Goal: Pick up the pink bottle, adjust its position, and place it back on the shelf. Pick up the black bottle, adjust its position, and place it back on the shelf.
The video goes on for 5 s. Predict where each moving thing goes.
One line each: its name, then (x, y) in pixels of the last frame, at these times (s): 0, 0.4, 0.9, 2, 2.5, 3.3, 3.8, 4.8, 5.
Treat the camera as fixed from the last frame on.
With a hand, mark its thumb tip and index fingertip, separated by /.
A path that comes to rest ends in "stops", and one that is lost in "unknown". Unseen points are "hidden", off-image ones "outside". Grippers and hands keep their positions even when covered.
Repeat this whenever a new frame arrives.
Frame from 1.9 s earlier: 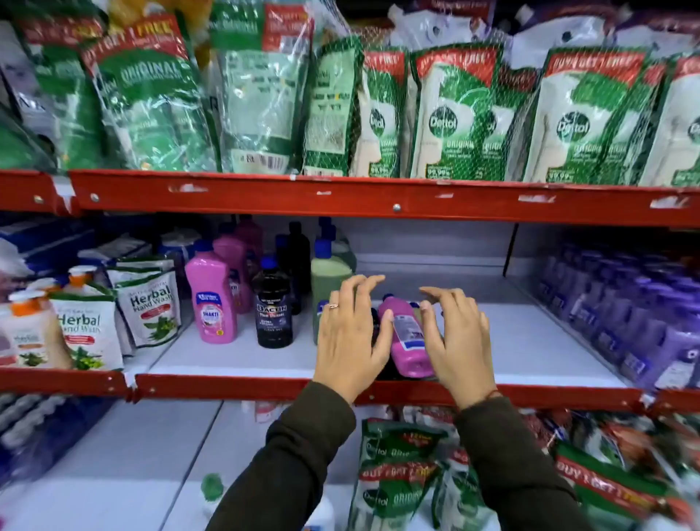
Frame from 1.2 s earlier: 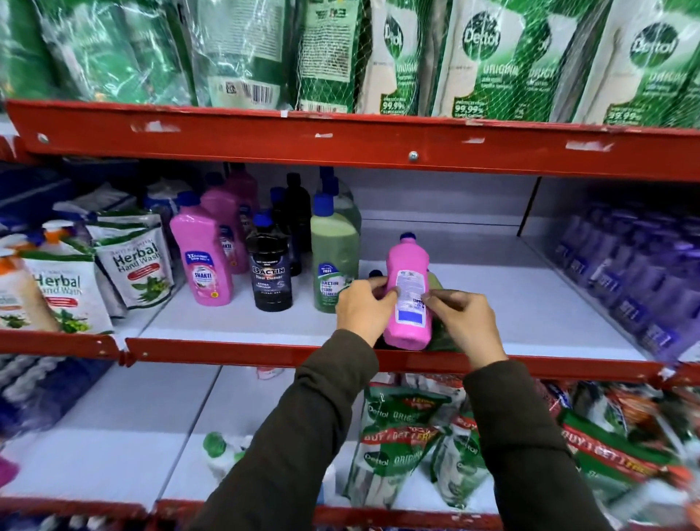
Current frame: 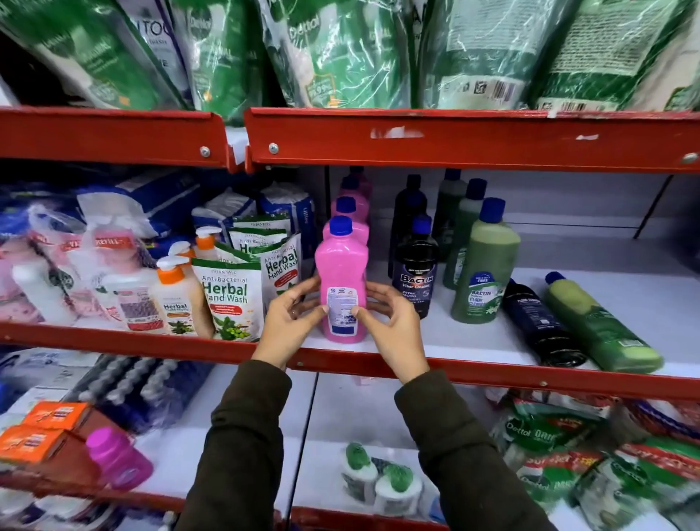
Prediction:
black bottle with blue cap: (541, 325) (541, 325) (541, 325) (538, 324) (552, 306) (425, 298) (425, 298) (420, 295) (420, 296)
left hand: (327, 310)/(320, 279) (314, 294)/(320, 278) (317, 302)/(317, 272) (516, 311)/(505, 311) (540, 317)/(521, 304) (405, 321)/(395, 295) (393, 313)/(402, 299) (392, 318)/(392, 302) (398, 316)/(404, 303)
right hand: (354, 307)/(363, 285) (358, 307)/(361, 288) (352, 311)/(359, 283) (561, 327)/(556, 328) (560, 322)/(562, 307) (426, 324)/(443, 290) (434, 325)/(447, 306) (441, 325)/(442, 304) (477, 314)/(479, 291)

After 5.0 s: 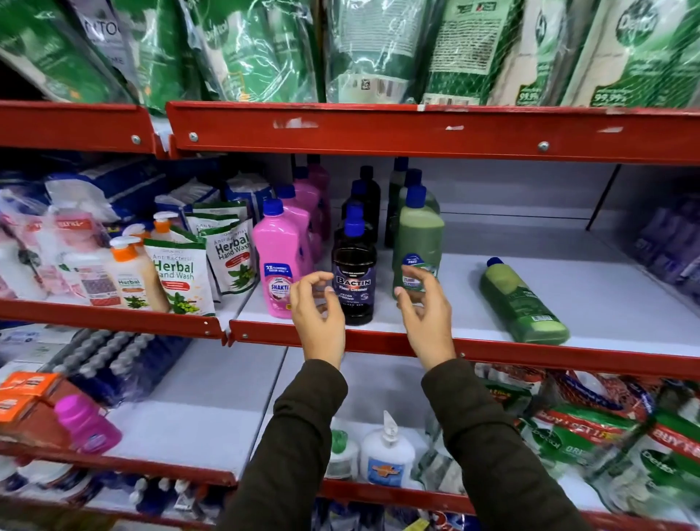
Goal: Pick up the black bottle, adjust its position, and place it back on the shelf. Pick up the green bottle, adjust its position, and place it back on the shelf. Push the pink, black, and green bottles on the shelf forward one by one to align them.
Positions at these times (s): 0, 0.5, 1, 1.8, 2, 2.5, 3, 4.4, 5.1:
green bottle with blue cap: (523, 303) (513, 302) (516, 272) (433, 270) (434, 271) (423, 272) (426, 272) (433, 278) (433, 278)
left hand: (327, 291)/(331, 278) (490, 308)/(485, 308) (496, 301)/(486, 279) (402, 293)/(404, 280) (411, 298)/(409, 282) (396, 286)/(403, 272) (396, 276)/(395, 261) (313, 268)/(334, 251) (278, 294)/(281, 264)
right hand: (401, 290)/(403, 269) (534, 308)/(538, 304) (524, 298)/(540, 270) (444, 303)/(458, 278) (431, 314)/(442, 273) (431, 309)/(435, 278) (461, 277)/(456, 255) (383, 275)/(376, 261) (367, 307)/(351, 289)

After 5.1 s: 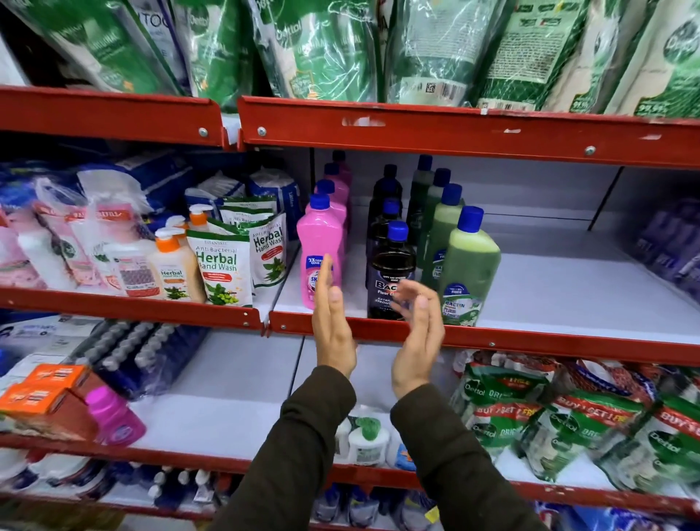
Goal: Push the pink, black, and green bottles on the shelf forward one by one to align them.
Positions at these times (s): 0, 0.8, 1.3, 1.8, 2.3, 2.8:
left hand: (335, 283)/(328, 256) (259, 264)/(295, 250) (267, 265)/(292, 250) (370, 278)/(370, 262) (369, 281)/(360, 258) (435, 286)/(430, 268)
right hand: (419, 296)/(401, 280) (350, 271)/(332, 254) (342, 275)/(333, 254) (418, 290)/(415, 271) (450, 303)/(442, 281) (488, 287)/(475, 269)

